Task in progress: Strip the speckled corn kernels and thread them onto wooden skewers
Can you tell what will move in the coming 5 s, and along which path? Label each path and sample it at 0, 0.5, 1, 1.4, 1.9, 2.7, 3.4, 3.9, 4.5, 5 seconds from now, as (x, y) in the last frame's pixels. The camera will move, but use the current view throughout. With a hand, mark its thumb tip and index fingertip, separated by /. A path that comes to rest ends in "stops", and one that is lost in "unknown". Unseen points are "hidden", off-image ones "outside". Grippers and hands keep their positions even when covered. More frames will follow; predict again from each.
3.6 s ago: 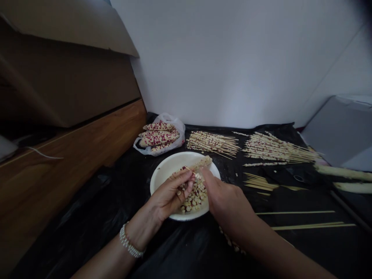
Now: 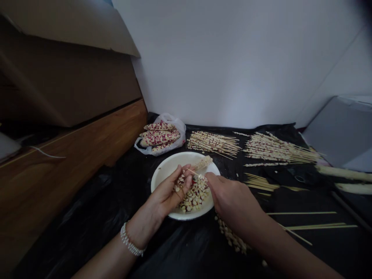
left hand: (183, 169)/(187, 165) (186, 172)/(189, 168) (189, 184)/(190, 166) (188, 175)/(189, 167) (184, 170)/(186, 165) (185, 170)/(186, 165) (186, 171)/(187, 167) (188, 173)/(189, 169) (193, 187)/(196, 170) (187, 175)/(186, 167)

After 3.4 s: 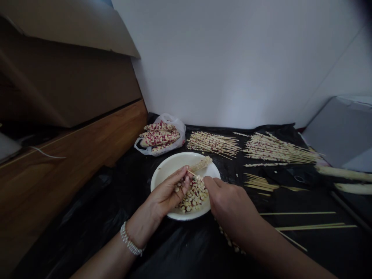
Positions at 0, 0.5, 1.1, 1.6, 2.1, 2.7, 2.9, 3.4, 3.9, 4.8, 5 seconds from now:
left hand: (185, 171)/(187, 168) (187, 174)/(188, 169) (193, 187)/(196, 171) (187, 176)/(186, 168) (184, 172)/(183, 164) (183, 171)/(181, 164) (181, 170)/(181, 164) (183, 173)/(181, 164) (184, 174)/(183, 165) (184, 171)/(186, 165) (184, 171)/(186, 165)
right hand: (214, 191)/(207, 194) (213, 193)/(204, 194) (215, 189)/(209, 187) (214, 189)/(208, 189) (215, 191)/(209, 192) stops

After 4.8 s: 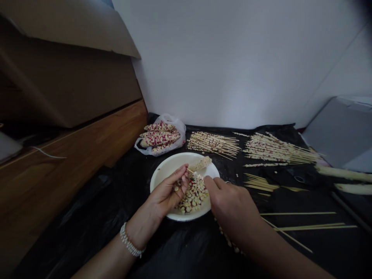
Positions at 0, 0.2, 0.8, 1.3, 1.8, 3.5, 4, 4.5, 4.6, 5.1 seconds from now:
wooden skewer with threaded corn kernels: (199, 177) (200, 177) (199, 179) (218, 179) (217, 179) (196, 172) (214, 169) (202, 159) stops
handful of loose corn kernels: (177, 186) (178, 186) (182, 190) (174, 183) (175, 184) hidden (175, 161) (181, 171) stops
left hand: (184, 171)/(186, 165) (184, 171)/(186, 165) (190, 176)/(191, 171) (177, 168)/(179, 163) (176, 170)/(178, 164) unknown
right hand: (214, 191)/(208, 193) (214, 191)/(208, 194) (210, 193)/(204, 194) (229, 185)/(231, 179) (229, 185)/(236, 199) (200, 178)/(200, 190) (227, 175)/(225, 176) (211, 165)/(206, 168) stops

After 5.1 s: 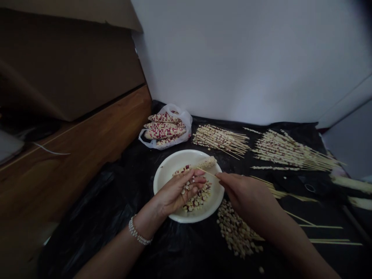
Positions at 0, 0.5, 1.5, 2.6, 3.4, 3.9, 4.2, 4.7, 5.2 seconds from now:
wooden skewer with threaded corn kernels: (214, 176) (213, 180) (211, 181) (208, 181) (207, 180) (212, 174) stops
left hand: (193, 171)/(201, 172) (193, 172)/(197, 172) (193, 172)/(195, 167) (197, 173)/(199, 170) (200, 178)/(202, 174) (197, 185)/(203, 171) (197, 180)/(201, 171) (197, 193)/(206, 175) (199, 181)/(204, 173)
right hand: (225, 185)/(215, 183) (227, 189)/(214, 182) (227, 192)/(219, 195) (227, 195)/(215, 192) (222, 195)/(211, 191) (223, 185)/(219, 188) stops

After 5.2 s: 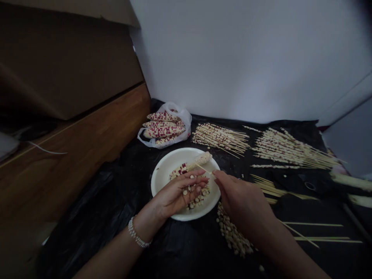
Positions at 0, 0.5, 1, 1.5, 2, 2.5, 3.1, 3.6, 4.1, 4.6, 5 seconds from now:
wooden skewer with threaded corn kernels: (211, 174) (211, 174) (211, 175) (209, 178) stops
left hand: (198, 180)/(203, 172) (197, 180)/(200, 170) (193, 173)/(195, 170) (192, 172)/(195, 169) (191, 170)/(193, 167) (190, 170)/(193, 167) (192, 171)/(193, 167) (194, 173)/(194, 168) (201, 178)/(203, 176) (193, 190)/(198, 168) (195, 179)/(199, 170)
right hand: (223, 184)/(216, 185) (224, 184)/(215, 181) (224, 186)/(216, 185) (224, 189)/(215, 189) (224, 191)/(217, 191) (224, 192)/(217, 191) (224, 192)/(215, 191) (224, 194)/(213, 193) (220, 194)/(210, 192) (223, 188)/(215, 188) (221, 190)/(213, 188)

